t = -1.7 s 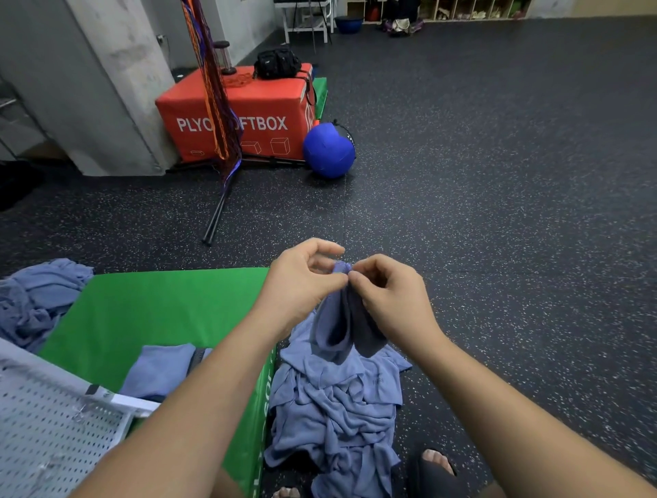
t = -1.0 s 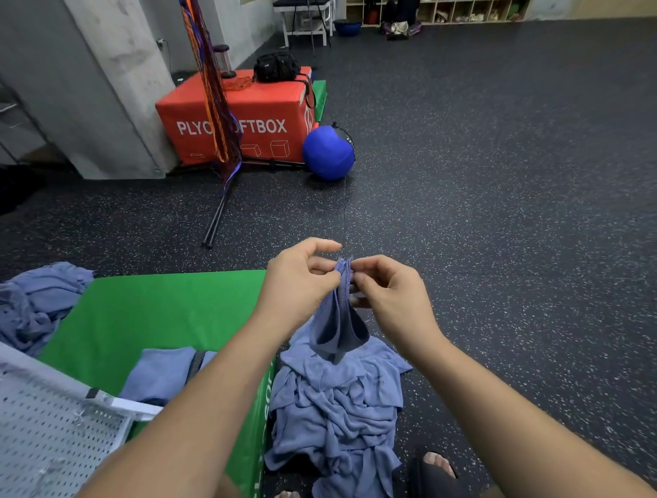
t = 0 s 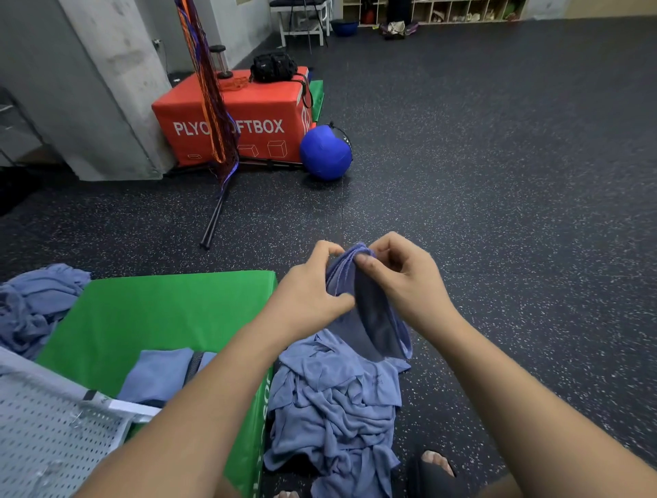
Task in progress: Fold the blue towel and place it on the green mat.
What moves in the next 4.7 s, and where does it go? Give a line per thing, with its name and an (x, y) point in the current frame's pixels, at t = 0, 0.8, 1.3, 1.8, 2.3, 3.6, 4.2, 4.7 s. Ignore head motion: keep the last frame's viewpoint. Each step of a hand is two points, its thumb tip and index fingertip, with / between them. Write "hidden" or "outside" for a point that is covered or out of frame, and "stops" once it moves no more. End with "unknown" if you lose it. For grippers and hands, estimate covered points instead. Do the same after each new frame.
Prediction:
blue towel: (368, 310) (381, 288) (360, 287) (377, 283) (340, 325) (406, 297) (399, 294) (390, 296)
left hand: (350, 298)/(346, 258) (334, 290)/(327, 292) (314, 263)/(317, 251) (341, 270)/(326, 267) (351, 291)/(352, 269) (344, 338)/(348, 326) (336, 329)/(341, 314) (318, 337)/(331, 332)
right hand: (360, 257)/(372, 266) (390, 244)/(399, 251) (392, 248)/(390, 251) (401, 234)/(403, 245) (356, 301)/(358, 273) (435, 235)/(448, 235) (436, 235)/(448, 235) (424, 243)/(433, 244)

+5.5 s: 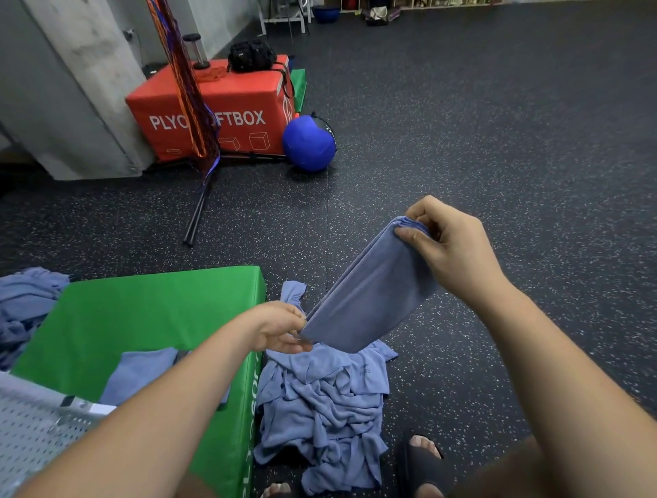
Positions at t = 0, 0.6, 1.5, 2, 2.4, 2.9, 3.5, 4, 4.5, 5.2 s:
blue towel: (372, 290) (380, 276) (377, 263) (352, 284) (325, 284) (318, 287) (293, 245) (282, 249) (295, 289) (279, 283)
left hand: (307, 334)/(307, 324) (300, 315)/(320, 293) (305, 284)/(300, 270) (321, 249)/(314, 260) (325, 252)/(324, 257) (325, 275)/(324, 245) (277, 230)/(280, 214) (265, 241)/(272, 220) (277, 266)/(286, 252) (253, 311)/(265, 291)
right hand: (403, 230)/(412, 230) (412, 217)/(419, 217) (438, 205)/(444, 208) (395, 214)/(405, 219) (332, 248)/(343, 248) (340, 238)/(327, 236) (317, 289)/(313, 267) (327, 281)/(331, 232) (338, 269)/(354, 278) (310, 253)/(308, 244)

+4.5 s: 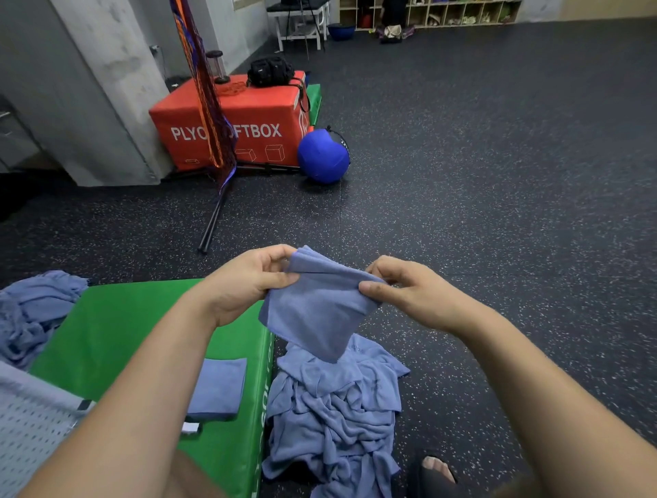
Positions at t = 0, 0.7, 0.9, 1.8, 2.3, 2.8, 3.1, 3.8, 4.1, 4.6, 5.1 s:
blue towel: (319, 303) (305, 296) (257, 297) (182, 347) (209, 377) (225, 378) stops
blue towel: hidden hidden hidden hidden hidden (303, 366) (318, 368) (290, 360) (304, 345) (325, 327) (338, 314)
left hand: (300, 279)/(307, 265) (275, 323)/(286, 303) (224, 284)/(244, 282) (158, 365)/(153, 338) (179, 385)/(177, 359) (220, 378)/(216, 370) (250, 377)/(251, 370) (277, 372)/(281, 364) (299, 331)/(301, 311) (322, 269)/(314, 263) (318, 253)/(312, 251)
right hand: (360, 284)/(376, 293) (332, 267)/(330, 258) (291, 291)/(287, 291) (202, 353)/(212, 340) (226, 388)/(234, 373) (269, 378)/(270, 374) (328, 381)/(331, 369) (304, 362)/(310, 361) (303, 321)/(303, 320) (331, 270)/(332, 269) (397, 297)/(401, 295)

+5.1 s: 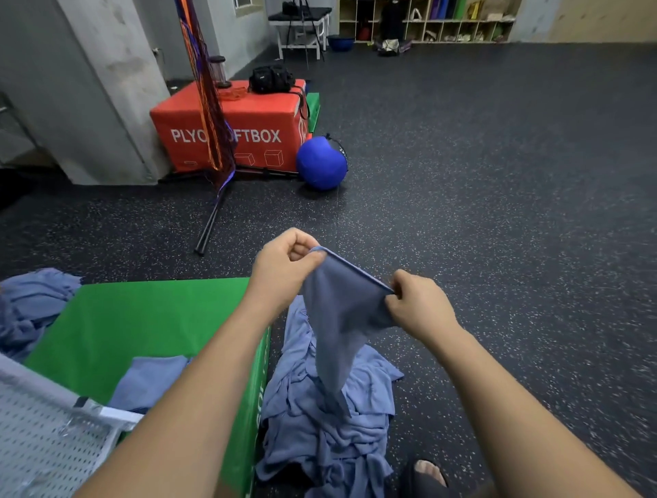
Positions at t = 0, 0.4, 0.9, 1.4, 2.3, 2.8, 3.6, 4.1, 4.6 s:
blue towel: (341, 313) (333, 296) (331, 295) (336, 298) (351, 312) (354, 308) (347, 318) (353, 319) (340, 312)
left hand: (322, 254)/(317, 252) (281, 231)/(275, 231) (275, 225)/(269, 228) (275, 224)/(272, 235) (299, 263)/(330, 269) (305, 265)/(321, 251) (344, 254)/(348, 237) (356, 254)/(359, 233) (322, 255)/(329, 242)
right hand: (397, 299)/(400, 298) (403, 261)/(406, 269) (410, 266)/(412, 272) (407, 233)/(410, 228) (399, 243)/(394, 237) (407, 243)/(401, 236) (355, 256)/(357, 256) (356, 255)/(369, 261) (376, 275)/(388, 270)

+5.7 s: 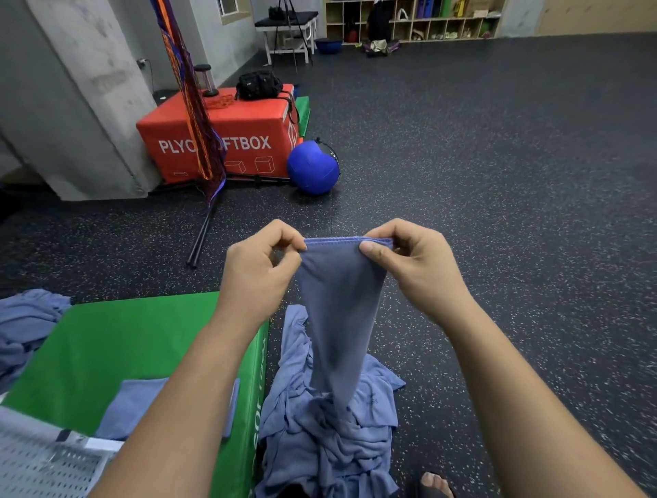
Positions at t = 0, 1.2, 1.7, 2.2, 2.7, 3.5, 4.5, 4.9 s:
blue towel: (343, 313) (370, 312) (383, 312) (392, 306) (388, 305) (375, 298) (355, 319) (363, 293)
left hand: (293, 255)/(303, 252) (353, 327)/(344, 314) (362, 333)/(364, 328) (379, 330)/(374, 328) (352, 323)/(359, 310) (326, 320)/(322, 316) (348, 327)/(339, 311) (317, 328)/(317, 319)
right hand: (366, 246)/(367, 246) (377, 238)/(381, 236) (401, 225)/(405, 225) (396, 224)/(398, 223) (416, 211)/(418, 212) (406, 221)/(415, 219) (367, 267)/(371, 268) (404, 229)/(408, 231)

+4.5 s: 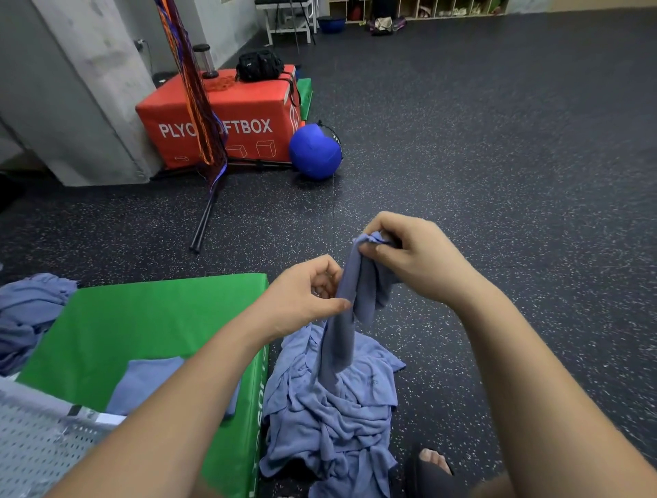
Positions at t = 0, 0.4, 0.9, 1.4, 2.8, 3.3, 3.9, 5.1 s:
blue towel: (354, 298) (362, 273) (368, 264) (379, 263) (325, 319) (324, 328) (332, 320) (360, 277)
left hand: (348, 306)/(338, 290) (317, 308)/(317, 299) (289, 324)/(291, 319) (278, 303)/(284, 294) (324, 272)/(316, 255) (330, 274)/(323, 258) (335, 289)/(336, 256) (319, 269)/(310, 271)
right hand: (366, 246)/(370, 247) (403, 207)/(408, 210) (420, 198)/(423, 203) (440, 203)/(441, 209) (344, 270)/(341, 257) (341, 275)/(339, 267) (341, 276)/(333, 262) (373, 235)/(382, 241)

